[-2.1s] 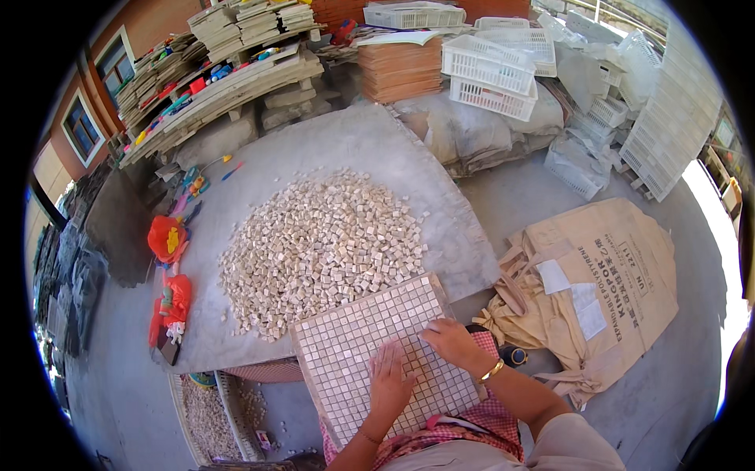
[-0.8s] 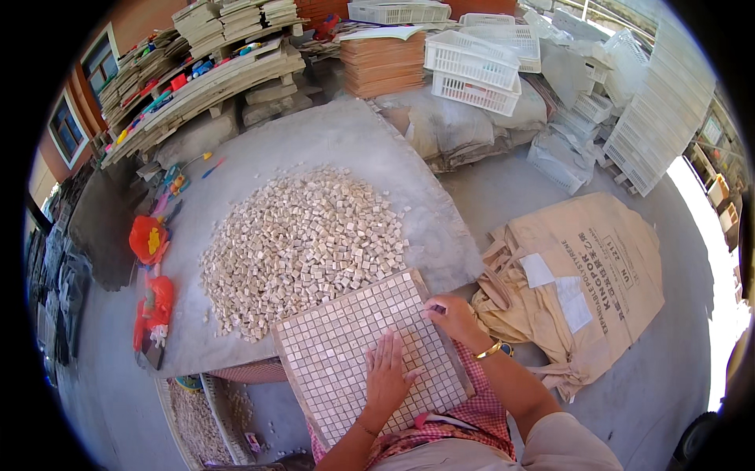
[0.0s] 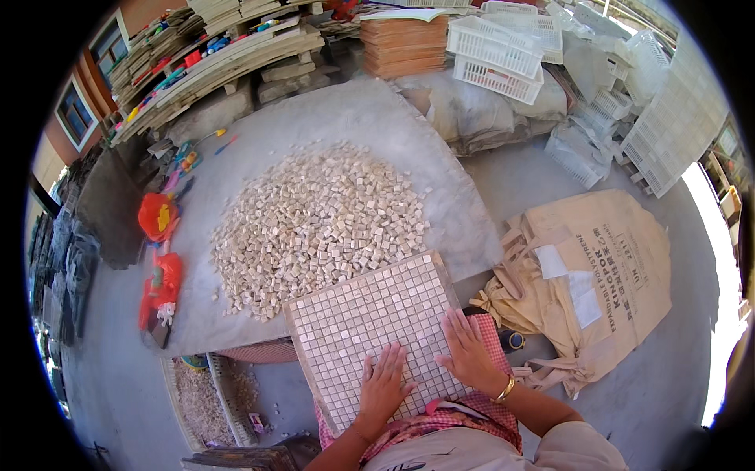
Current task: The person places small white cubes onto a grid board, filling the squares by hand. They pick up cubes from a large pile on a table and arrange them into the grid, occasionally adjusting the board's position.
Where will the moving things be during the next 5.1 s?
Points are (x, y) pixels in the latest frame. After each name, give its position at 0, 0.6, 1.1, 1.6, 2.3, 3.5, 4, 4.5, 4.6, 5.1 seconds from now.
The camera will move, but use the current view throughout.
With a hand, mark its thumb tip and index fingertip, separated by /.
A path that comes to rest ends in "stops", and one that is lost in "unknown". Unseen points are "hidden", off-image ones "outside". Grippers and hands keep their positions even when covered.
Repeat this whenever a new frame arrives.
grid board filled with white cubes: (380, 339) (385, 338) (386, 343) (384, 350) (386, 352) (385, 348) (386, 347) (383, 357) stops
right hand: (430, 363)/(440, 322) (403, 392)/(396, 354) (461, 403)/(455, 379) (458, 405)/(459, 399) (396, 275)/(396, 270) (462, 400)/(463, 396) (461, 402)/(463, 399) (460, 363)/(466, 333) (446, 353)/(454, 315) (391, 345)/(395, 301)

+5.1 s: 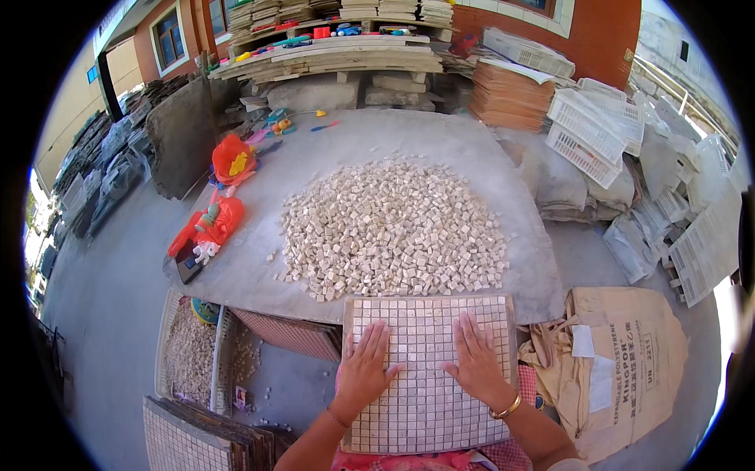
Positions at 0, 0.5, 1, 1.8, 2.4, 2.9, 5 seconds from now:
left hand: (403, 365)/(386, 328) (402, 368)/(387, 330) (402, 358)/(383, 317) (391, 348)/(373, 311) stops
right hand: (441, 366)/(460, 324) (419, 366)/(435, 324) (431, 360)/(449, 320) (491, 326)/(502, 298) (477, 354)/(493, 317) (491, 361)/(505, 326) outside

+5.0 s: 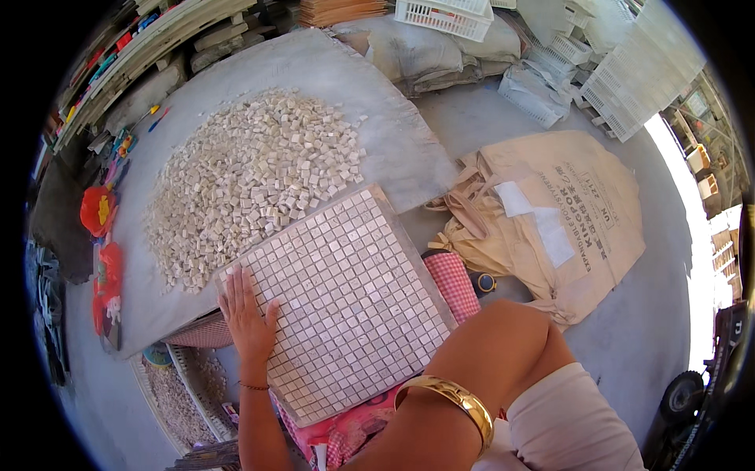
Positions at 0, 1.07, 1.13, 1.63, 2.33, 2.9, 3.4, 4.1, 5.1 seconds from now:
orange square board: hidden (209, 340) (209, 340) (208, 344) (171, 417) (174, 396) (335, 315) (339, 308) (331, 314)
left hand: (278, 301)/(245, 272) (254, 333)/(232, 316) (257, 330)/(235, 312) (254, 323)/(245, 315) (147, 444)/(148, 444) outside (283, 390)/(279, 384) (288, 374)/(281, 385) (268, 363)/(256, 339)
right hand: outside (319, 293)/(311, 286) (319, 291)/(311, 285) (323, 285)/(319, 280) (235, 377)/(241, 391) (283, 441)/(242, 408) (421, 287)/(418, 273) (416, 275)/(437, 269) (400, 281)/(420, 246)

